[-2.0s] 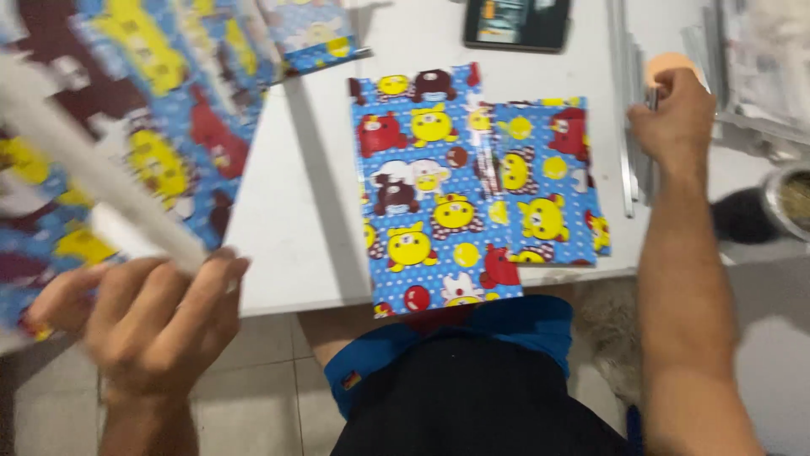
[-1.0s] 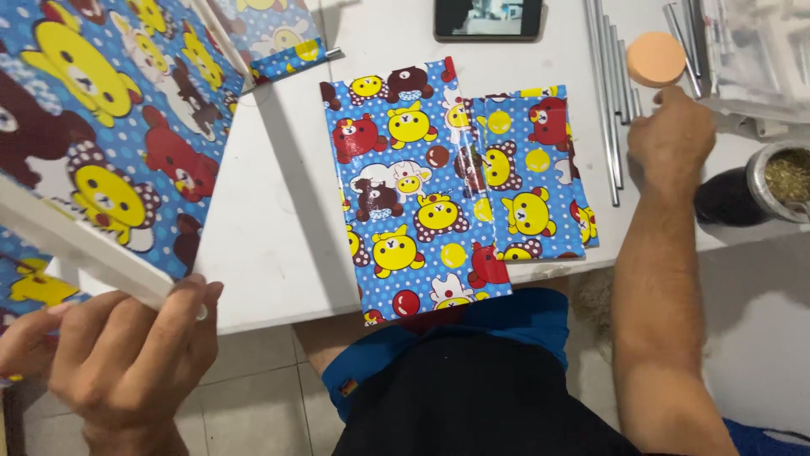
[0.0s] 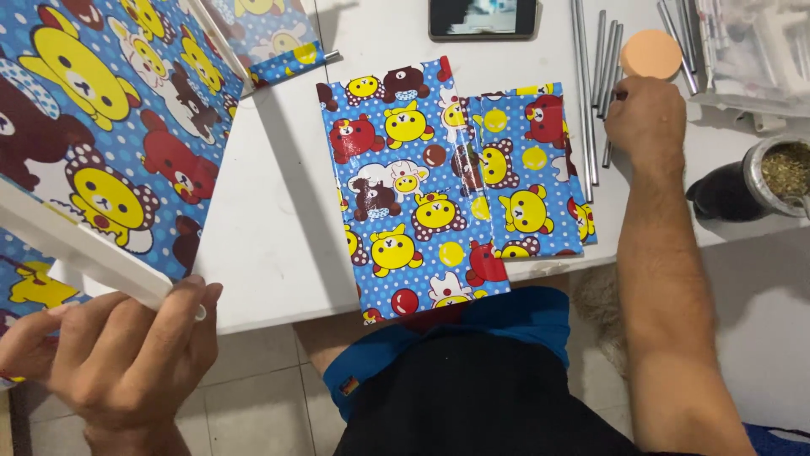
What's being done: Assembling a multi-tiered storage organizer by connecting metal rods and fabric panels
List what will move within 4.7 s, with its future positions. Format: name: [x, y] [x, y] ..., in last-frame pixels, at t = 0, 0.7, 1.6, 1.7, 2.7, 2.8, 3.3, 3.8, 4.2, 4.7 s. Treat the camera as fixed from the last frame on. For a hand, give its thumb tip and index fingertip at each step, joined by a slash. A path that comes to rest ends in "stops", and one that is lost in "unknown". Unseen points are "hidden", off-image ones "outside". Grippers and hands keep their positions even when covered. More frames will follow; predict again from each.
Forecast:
bear-print organizer frame: [82, 158] [44, 149] [115, 71] [120, 66] [56, 39] [64, 32] [80, 84] [96, 130] [78, 130] [90, 136]
bear-print shelf with white end bars: [120, 120] [91, 113] [192, 32] [199, 27] [163, 15] [165, 12] [147, 41] [164, 67] [182, 93] [211, 109]
small bear-print fabric panel: [276, 41] [260, 26] [296, 41] [299, 43] [244, 72] [243, 83] [225, 114] [163, 73] [271, 208] [298, 225]
large bear-print fabric panel: [411, 190] [411, 190] [421, 211] [422, 213] [419, 208] [422, 207] [433, 199] [419, 202] [392, 202] [392, 202]
short metal rod: [613, 124] hidden [637, 84] stops
short metal rod: hidden hidden hidden hidden [253, 84] [247, 94] [207, 83] [233, 135] [260, 186] [293, 213]
short metal rod: [297, 71] [291, 72] [322, 103] [324, 105] [276, 54] [282, 72] [284, 145] [289, 135] [325, 237] [325, 244]
left hand: [209, 280]/[190, 302] [172, 282]/[169, 291] unknown
right hand: [623, 103]/[619, 96] [577, 82]/[604, 76] [408, 252]/[398, 209] [408, 255]/[398, 209] [410, 255]/[398, 206] [409, 253]/[400, 204] [414, 248]/[406, 197] [379, 238]/[387, 183] [374, 248]/[373, 176] [359, 238]/[366, 236]

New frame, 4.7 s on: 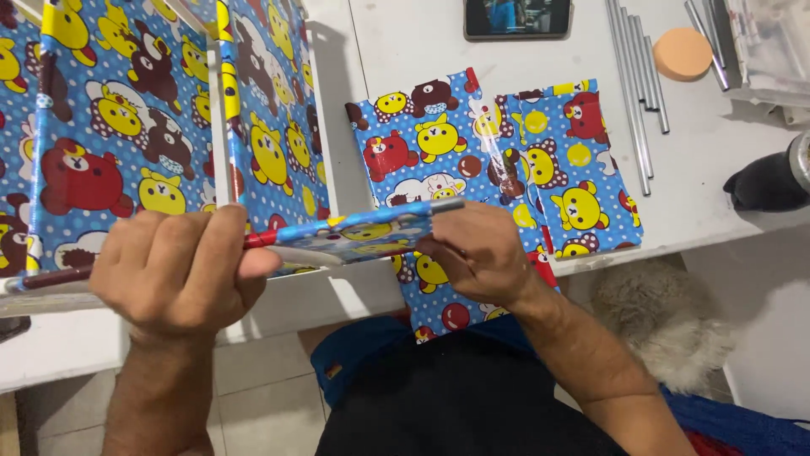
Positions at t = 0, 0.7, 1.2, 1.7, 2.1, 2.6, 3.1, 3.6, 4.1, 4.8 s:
bear-print organizer frame: [146, 146] [150, 145] [159, 144] [103, 142] [46, 138] [44, 128] [53, 128] [52, 119] [166, 113] [153, 136]
bear-print shelf with white end bars: [272, 114] [282, 118] [286, 118] [288, 110] [272, 71] [269, 74] [272, 79] [272, 83] [304, 94] [297, 112]
small bear-print fabric panel: [354, 236] [523, 226] [582, 169] [589, 171] stops
short metal rod: [357, 223] [356, 228] [371, 230] [306, 240] [324, 247] [302, 236] [274, 236] [373, 195] [680, 70] [657, 86]
short metal rod: [392, 255] [399, 254] [398, 255] [382, 257] [344, 267] [345, 262] [351, 260] [375, 252] [412, 249] [400, 252]
left hand: [271, 267]/[234, 219] [275, 270]/[237, 216] [291, 261]/[255, 214] [303, 263]/[280, 236] [293, 254]/[284, 232] [293, 254]/[281, 223] [297, 259]/[282, 224] [286, 253]/[273, 224] [292, 287]/[254, 266] [306, 283]/[294, 276]
right hand: [416, 247]/[418, 245] [552, 223]/[548, 239] [626, 149]/[629, 134] [434, 256]/[430, 197] [362, 267]/[411, 242] [358, 246]/[407, 221] [348, 251]/[397, 219] [432, 184]/[460, 188] [656, 98]/[669, 86] [657, 81]/[664, 88]

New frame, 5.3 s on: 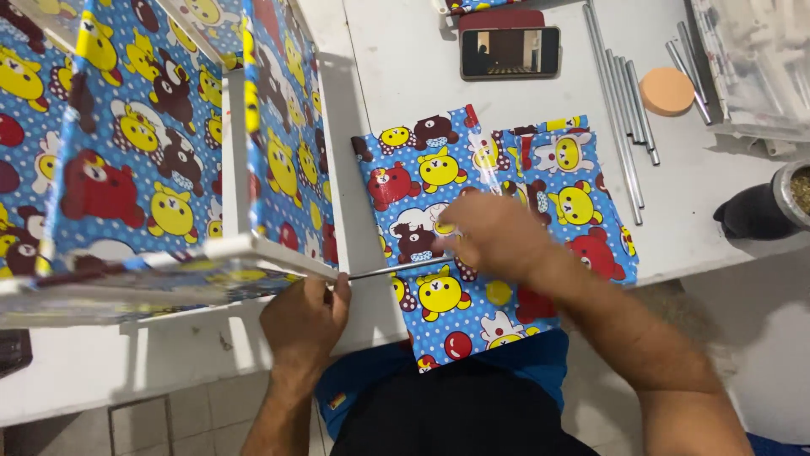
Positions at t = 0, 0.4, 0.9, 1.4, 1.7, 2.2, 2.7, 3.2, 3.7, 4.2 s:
bear-print organizer frame: [146, 171] [110, 183] [115, 195] [94, 217] [58, 223] [162, 197] [152, 203] [121, 201] [99, 221] [106, 219]
bear-print shelf with white end bars: [289, 133] [256, 117] [268, 117] [305, 136] [303, 130] [261, 127] [271, 128] [294, 128] stops
short metal rod: [400, 267] [363, 272] [392, 287] [408, 276] [412, 274] [627, 144] hidden hidden hidden hidden
left hand: [342, 277]/[323, 304] [311, 280]/[263, 263] [341, 283]/[333, 284] [345, 267]/[346, 279] [333, 275]/[345, 282] [333, 297]/[346, 298] [334, 296]/[351, 291] [306, 295]/[313, 306] [283, 328]/[298, 324] [286, 324]/[297, 324]
right hand: [445, 231]/[444, 214] [371, 282]/[395, 271] [409, 270]/[428, 268] [412, 283]/[459, 277] [424, 285]/[454, 270] [622, 149]/[619, 139] [625, 100]/[640, 103] [370, 350]/[352, 336] [314, 317]/[318, 294] [318, 313]/[320, 301]

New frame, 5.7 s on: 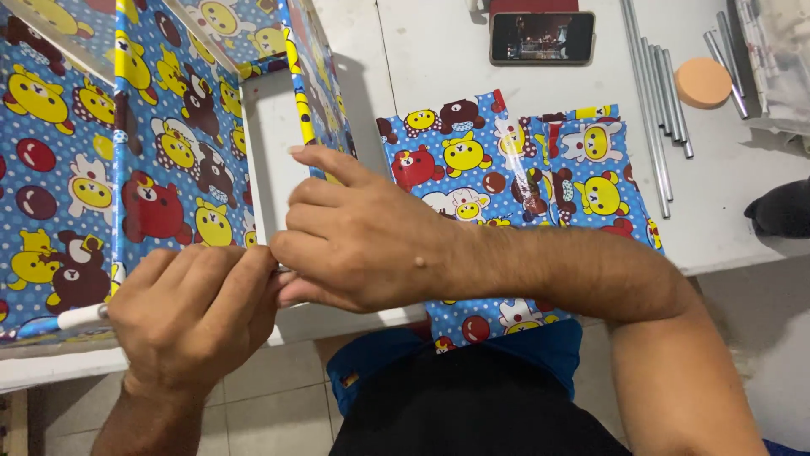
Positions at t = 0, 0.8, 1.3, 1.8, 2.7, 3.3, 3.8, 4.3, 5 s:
bear-print organizer frame: [146, 165] [146, 167] [169, 173] [132, 164] [110, 96] [150, 232] [143, 226] [126, 177] [130, 175]
bear-print shelf with white end bars: [316, 101] [322, 105] [333, 143] [299, 117] [354, 35] [368, 156] [307, 156] [325, 105] [331, 103]
left hand: [273, 262]/[258, 265] [287, 266]/[270, 266] [138, 128]/[100, 109] [72, 128]/[61, 130] [226, 222]/[153, 171] outside unknown
right hand: [271, 296]/[299, 245] [308, 274]/[316, 266] [303, 121]/[319, 75] [277, 134]/[282, 60] [366, 148]/[364, 103] [362, 207]/[392, 186] [370, 226]/[361, 200] [290, 255]/[297, 225] [303, 253]/[320, 239]

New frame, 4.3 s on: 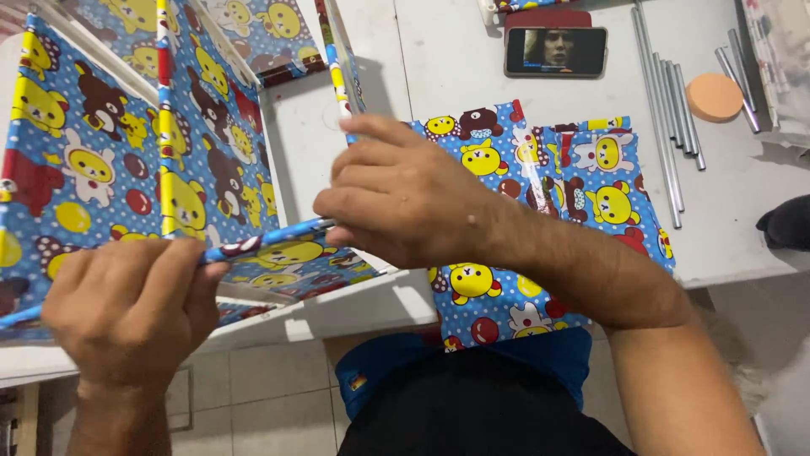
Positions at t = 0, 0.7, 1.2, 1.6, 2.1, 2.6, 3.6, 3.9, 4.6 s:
bear-print organizer frame: [165, 165] [168, 163] [166, 160] [163, 164] [150, 153] [149, 175] [129, 175] [135, 163] [174, 149]
bear-print shelf with white end bars: [348, 108] [353, 105] [360, 106] [353, 123] [341, 107] [334, 111] [338, 107] [389, 109] [387, 118]
left hand: [218, 269]/[196, 251] [302, 230]/[310, 225] [292, 231]/[301, 230] [229, 250]/[213, 227] [201, 242]/[183, 228] [286, 307]/[299, 302] [264, 290]/[279, 299] [275, 268]/[291, 284] [381, 248]/[353, 233]
right hand: [322, 240]/[327, 214] [329, 243]/[345, 231] [348, 251]/[333, 237] [366, 308]/[378, 304] [351, 274]/[343, 251] [322, 302]/[321, 278] [344, 276]/[327, 294] [400, 231]/[381, 218] [628, 245]/[643, 233]

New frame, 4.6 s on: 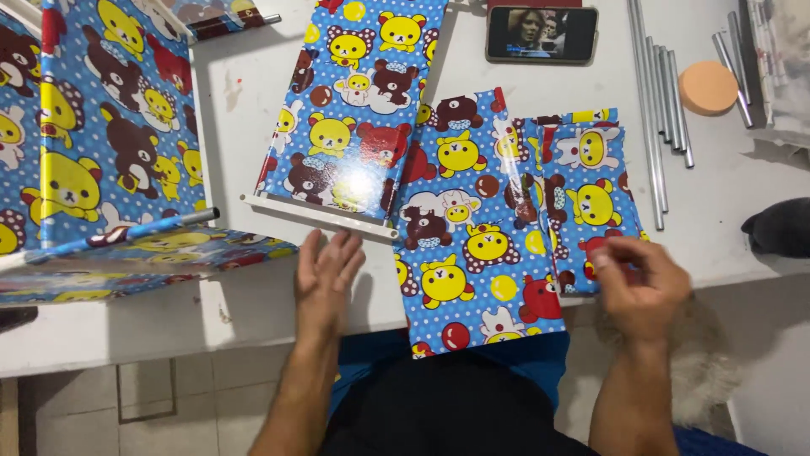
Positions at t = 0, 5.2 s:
left hand: [343, 251]/[319, 230] [203, 370]/[169, 337]
right hand: [605, 249]/[621, 237] [578, 349]/[554, 284]

